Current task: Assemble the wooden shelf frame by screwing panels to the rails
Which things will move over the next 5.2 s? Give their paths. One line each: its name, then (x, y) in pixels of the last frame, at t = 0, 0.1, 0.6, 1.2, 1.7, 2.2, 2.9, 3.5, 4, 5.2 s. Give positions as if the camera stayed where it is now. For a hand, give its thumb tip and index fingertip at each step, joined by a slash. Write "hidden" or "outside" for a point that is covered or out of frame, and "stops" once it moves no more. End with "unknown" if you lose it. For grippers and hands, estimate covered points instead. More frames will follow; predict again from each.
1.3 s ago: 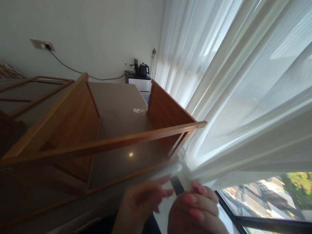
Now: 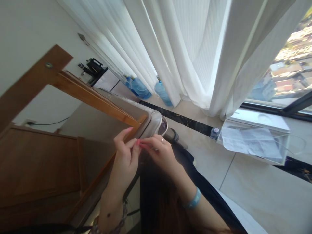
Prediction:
metal hex key: hidden hidden (161, 111) (150, 118) (149, 119) (150, 120) (149, 120) (151, 119) hidden hidden
left hand: (138, 143)/(132, 129) (139, 142)/(133, 128) (135, 127)/(125, 128) (133, 124)/(133, 131) (133, 124)/(133, 133) (135, 124)/(123, 117) (136, 123)/(135, 121) (139, 126)/(129, 122) (124, 145)/(104, 137) (47, 230)/(65, 205)
right hand: (145, 145)/(141, 143) (146, 144)/(143, 143) (159, 110)/(157, 112) (150, 114)/(148, 115) (149, 115)/(147, 117) (149, 116)/(145, 117) (149, 115)/(146, 116) (150, 115)/(147, 116) (150, 125)/(150, 129) (101, 182)/(116, 163)

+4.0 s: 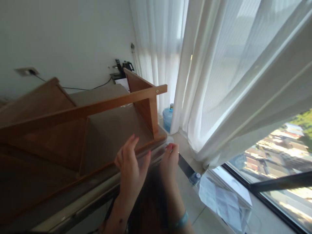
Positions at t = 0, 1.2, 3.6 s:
left hand: (148, 153)/(138, 139) (56, 198)/(75, 181) unknown
right hand: (171, 147)/(167, 149) (120, 175)/(128, 163) (163, 149)/(158, 153)

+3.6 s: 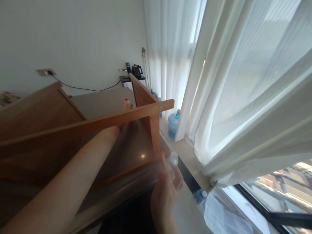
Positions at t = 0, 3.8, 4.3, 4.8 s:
wooden shelf frame: (63, 135) (132, 124) (138, 114) (137, 100)
metal hex key: hidden (136, 170) (143, 171) (172, 176)
right hand: (164, 176)/(159, 177) (142, 170)/(136, 168) (149, 172)/(144, 172) (174, 169)/(168, 171)

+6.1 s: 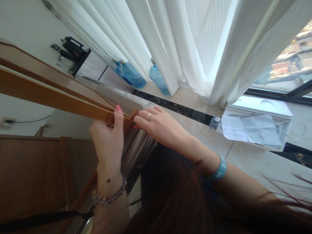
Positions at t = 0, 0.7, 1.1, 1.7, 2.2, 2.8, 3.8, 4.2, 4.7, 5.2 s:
wooden shelf frame: (54, 98) (60, 105) (67, 108) (65, 108) (62, 109) (60, 110) (66, 99) (29, 106) outside (5, 159)
metal hex key: hidden hidden hidden hidden hidden (153, 126) (150, 127) (150, 125) (150, 122) (150, 120)
left hand: (119, 108)/(119, 111) (119, 111)/(120, 113) (118, 110)/(119, 110) (119, 110)/(119, 111) (120, 111)/(122, 115) (120, 113)/(120, 117) (122, 115)/(122, 116) (122, 114)/(123, 116) (124, 114)/(131, 121) (134, 126)/(133, 122)
right hand: (134, 127)/(140, 126) (139, 118)/(142, 124) (135, 122)/(143, 120) (133, 126)/(144, 120) (135, 123)/(144, 121) (137, 123)/(145, 121) (144, 115)/(141, 125) (140, 117)/(142, 126) (138, 113)/(141, 124) (135, 117)/(145, 122)

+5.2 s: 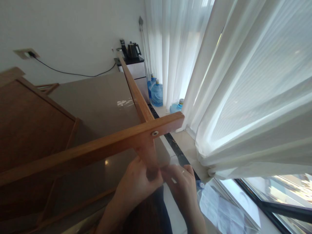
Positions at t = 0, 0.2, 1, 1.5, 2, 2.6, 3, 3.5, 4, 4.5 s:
wooden shelf frame: (68, 159) (73, 176) (74, 188) (67, 142) (63, 133) (71, 123) (74, 121) (85, 110) (70, 159) (70, 162)
left hand: (155, 171)/(155, 166) (153, 174)/(154, 165) (153, 173)/(154, 162) (159, 173)/(160, 162) (157, 172)/(157, 162) (162, 171)/(155, 156) (161, 170)/(155, 156) stops
right hand: (165, 170)/(166, 174) (164, 170)/(165, 174) (162, 170)/(170, 176) (162, 169)/(168, 174) (161, 168)/(172, 175) (161, 168)/(175, 173) (164, 170)/(174, 174) (176, 186)/(173, 168) (169, 177)/(169, 178) (167, 173)/(166, 177)

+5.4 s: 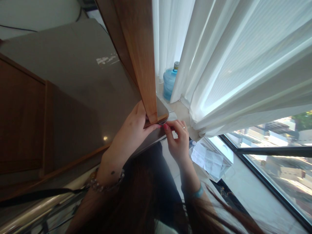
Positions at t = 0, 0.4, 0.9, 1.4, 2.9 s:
wooden shelf frame: (48, 117) (47, 117) (40, 120) (31, 116) (26, 117)
left hand: (158, 125)/(153, 110) (157, 125)/(153, 109) (157, 125)/(154, 114) (158, 125)/(154, 112) (153, 128)/(148, 137)
right hand: (166, 125)/(164, 129) (165, 127)/(163, 128) (164, 129)/(162, 134) (162, 124)/(159, 139) (160, 134)/(160, 128)

